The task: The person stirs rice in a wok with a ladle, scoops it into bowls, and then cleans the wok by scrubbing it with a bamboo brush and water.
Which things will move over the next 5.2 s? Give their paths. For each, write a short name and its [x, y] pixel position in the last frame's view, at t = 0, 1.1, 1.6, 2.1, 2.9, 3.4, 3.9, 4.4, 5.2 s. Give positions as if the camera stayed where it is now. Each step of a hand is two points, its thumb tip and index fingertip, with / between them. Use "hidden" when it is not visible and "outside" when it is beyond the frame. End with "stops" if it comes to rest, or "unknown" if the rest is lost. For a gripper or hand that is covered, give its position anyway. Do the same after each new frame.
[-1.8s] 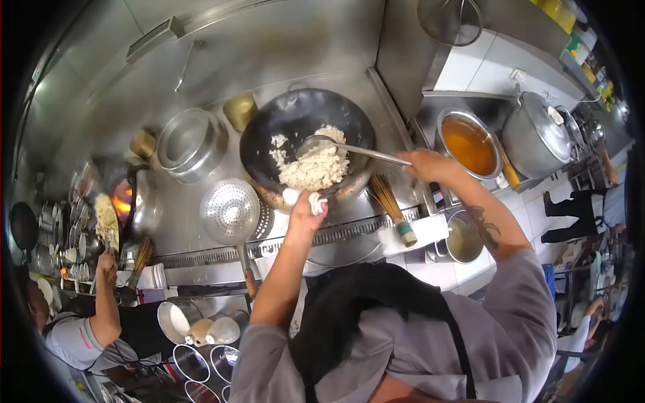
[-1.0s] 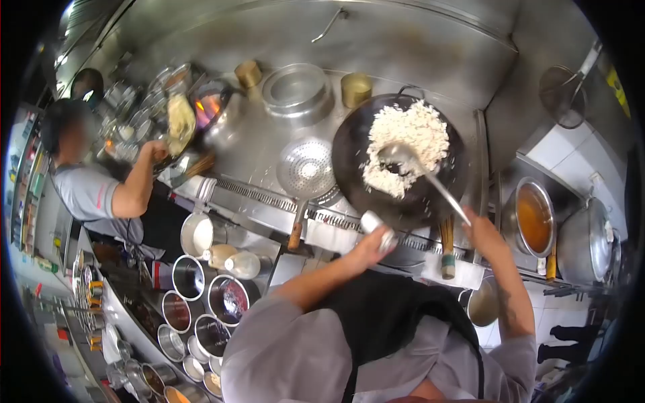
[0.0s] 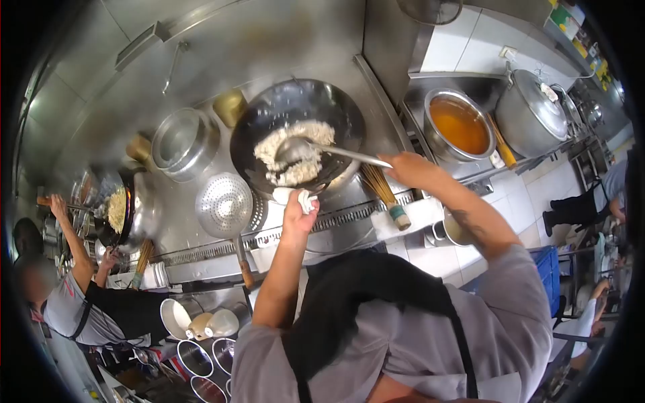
black wok: [298, 138] [293, 130] [293, 130] [293, 130] [293, 130] [293, 129] [293, 127] [293, 127] [294, 152]
long metal ladle with wooden handle: [345, 153] [364, 54] [315, 145] [324, 161] [335, 138] [342, 148] [332, 137] [311, 137] [345, 159]
white cloth: [296, 198] [290, 183] [283, 240] [305, 290] [320, 265] [299, 197] [294, 183] [292, 183] [300, 208]
left hand: [298, 193]/[303, 193] [294, 174]/[297, 175] [284, 229]/[293, 230] [326, 286]/[303, 277] [306, 257]/[310, 250] [282, 188]/[303, 184] [294, 170]/[297, 172] [297, 171]/[299, 174] [304, 193]/[307, 194]
right hand: [390, 177]/[383, 162] [411, 144]/[397, 116] [341, 149]/[340, 156] [341, 156]/[330, 168] [378, 153]/[370, 140] [381, 171]/[376, 158] [357, 156]/[354, 154] [319, 148]/[320, 153] [398, 174]/[392, 167]

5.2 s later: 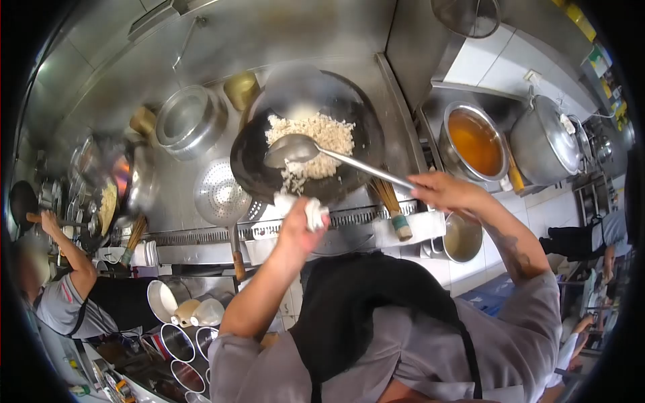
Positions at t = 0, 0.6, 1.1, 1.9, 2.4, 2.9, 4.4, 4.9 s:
black wok: [302, 146] [304, 124] [305, 128] [305, 152] [310, 132] [310, 153] stops
long metal ladle with wooden handle: [358, 165] [383, 122] [344, 143] [352, 168] [363, 152] [354, 151] [351, 143] [356, 173]
white cloth: [303, 210] [300, 178] [301, 179] [304, 219] [316, 199] [311, 247] [305, 223] [303, 216]
left hand: [310, 194]/[312, 196] [304, 170]/[307, 171] [306, 168]/[307, 169] [307, 195]/[312, 198] [317, 195]/[323, 198] [311, 228]/[320, 231] [308, 200]/[313, 202] [305, 205]/[311, 208]
right hand: [412, 190]/[405, 181] [408, 153]/[410, 142] [381, 169]/[380, 152] [402, 184]/[399, 171] [404, 177]/[401, 167] [396, 183]/[396, 170] [391, 170]/[389, 156] [400, 195]/[398, 189]

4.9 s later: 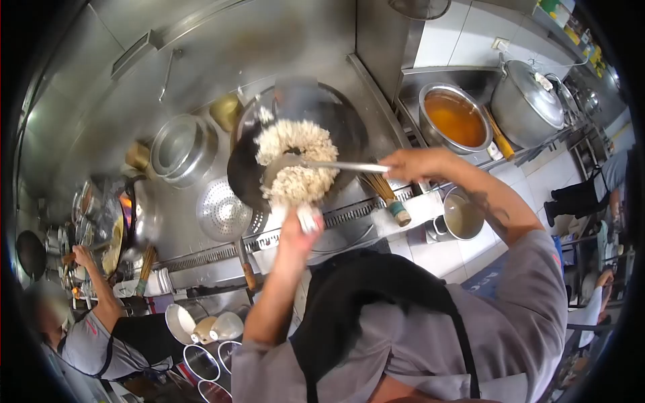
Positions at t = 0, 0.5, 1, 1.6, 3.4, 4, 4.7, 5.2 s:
black wok: [297, 156] [294, 141] [299, 158] [298, 155] [293, 143] [290, 139] [282, 130] [283, 132]
long metal ladle with wooden handle: [341, 165] [338, 147] [334, 143] [332, 156] [327, 147] [334, 116] [332, 113] [335, 156]
white cloth: [300, 215] [304, 208] [309, 244] [311, 234] [288, 200] [288, 201] [288, 183] [287, 184]
left hand: [300, 204]/[306, 206] [301, 203]/[307, 205] [308, 227]/[313, 227] [310, 217]/[314, 217] [301, 192]/[302, 191] [289, 191]/[293, 193] [291, 174]/[292, 176] [291, 175]/[293, 176]
right hand: [386, 177]/[384, 172] [378, 172]/[378, 162] [377, 169]/[376, 154] [382, 174]/[377, 162] [388, 170]/[383, 152] [390, 162]/[387, 137] [346, 135]/[347, 125] [370, 176]/[361, 160]

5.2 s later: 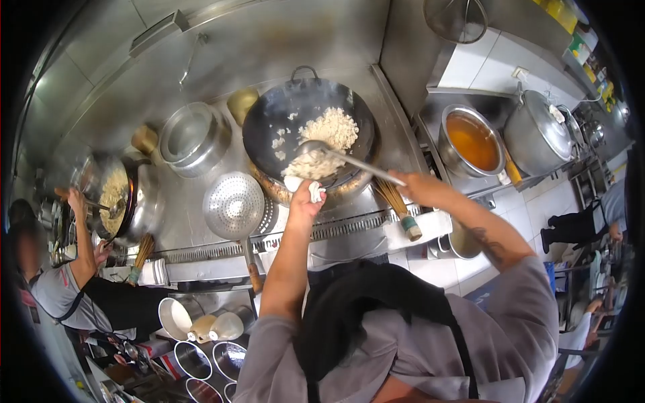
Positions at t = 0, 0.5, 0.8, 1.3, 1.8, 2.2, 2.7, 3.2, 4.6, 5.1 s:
black wok: [308, 134] [316, 160] [321, 162] [307, 133] [305, 133] [306, 131] [312, 132] [320, 152] [307, 133] [309, 133]
long metal ladle with wooden handle: [363, 166] [372, 173] [366, 155] [356, 150] [366, 141] [344, 142] [360, 160] [379, 182] [357, 143] [366, 122]
white cloth: [306, 187] [319, 212] [329, 241] [313, 187] [314, 187] [315, 187] [315, 188] [323, 209] [311, 188] [311, 188]
left hand: [311, 180]/[313, 181] [320, 193]/[324, 196] [328, 225]/[334, 228] [319, 180]/[320, 179] [321, 179]/[322, 180] [320, 179]/[321, 180] [320, 181]/[321, 183] [322, 196]/[326, 196] [315, 178]/[316, 180] [315, 178]/[315, 180]
right hand: [396, 190]/[388, 174] [426, 196]/[414, 176] [418, 192]/[413, 172] [392, 199]/[391, 172] [371, 166]/[378, 160] [372, 186]/[370, 174] [395, 185]/[392, 170] [438, 202]/[425, 190] [390, 180]/[386, 166] [381, 149]/[383, 136]

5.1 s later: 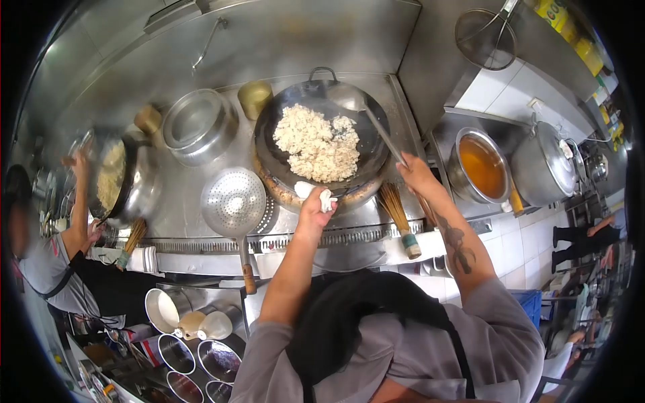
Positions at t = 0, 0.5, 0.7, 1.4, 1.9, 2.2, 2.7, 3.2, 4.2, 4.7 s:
black wok: [322, 138] [324, 138] [329, 155] [334, 167] [333, 170] [327, 140] [324, 139] [323, 138] [328, 157] [329, 165]
long metal ladle with wooden handle: [384, 136] [365, 167] [382, 164] [385, 182] [378, 185] [422, 138] [358, 150] [371, 167] [389, 182] [378, 183]
white cloth: [317, 195] [318, 196] [329, 219] [327, 251] [328, 254] [314, 196] [315, 196] [316, 195] [326, 215] [323, 245]
left hand: [323, 186]/[323, 188] [325, 185]/[326, 187] [336, 207]/[338, 208] [327, 241]/[334, 243] [331, 244]/[337, 248] [320, 187]/[323, 191] [322, 187]/[323, 189] [323, 183]/[323, 188] [332, 200]/[335, 202] [326, 236]/[330, 239]
right hand: [396, 166]/[398, 152] [403, 196]/[399, 191] [420, 195]/[417, 183] [432, 221]/[430, 204] [421, 221]/[417, 202] [455, 220]/[455, 185] [377, 182]/[377, 171] [396, 212]/[392, 207] [436, 213]/[433, 193] [418, 218]/[415, 200]

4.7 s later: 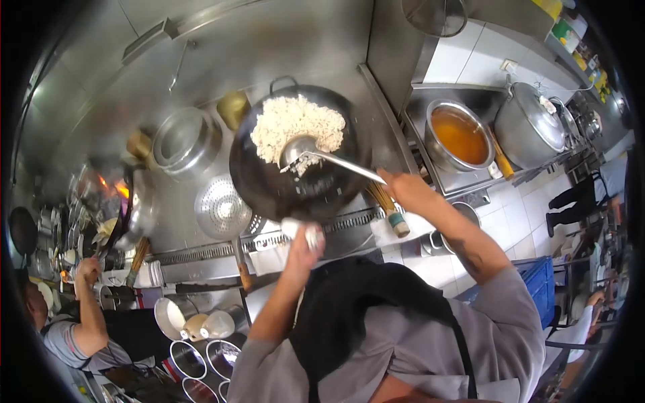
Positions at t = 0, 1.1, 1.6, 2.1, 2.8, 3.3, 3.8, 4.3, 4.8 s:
black wok: [300, 156] [327, 159] [330, 175] [452, 257] [492, 381] outside [492, 386] [497, 335] [497, 309]
long metal ladle with wooden handle: [344, 163] [382, 196] [384, 220] [468, 322] outside hidden outside outside outside
white cloth: [305, 233] [314, 232] [296, 244] [376, 309] [439, 369] [454, 378] [466, 345] [463, 283] [455, 264]
left hand: [308, 223]/[312, 226] [321, 222]/[324, 225] [309, 241]/[310, 243] [387, 313]/[387, 316] [438, 376]/[434, 381] [447, 391]/[446, 392] [464, 354]/[462, 356] [465, 295]/[463, 297] [460, 274]/[458, 277]
right hand: [389, 191]/[384, 174] [389, 203]/[380, 203] [393, 233]/[382, 229] [466, 344]/[460, 331] outside unknown

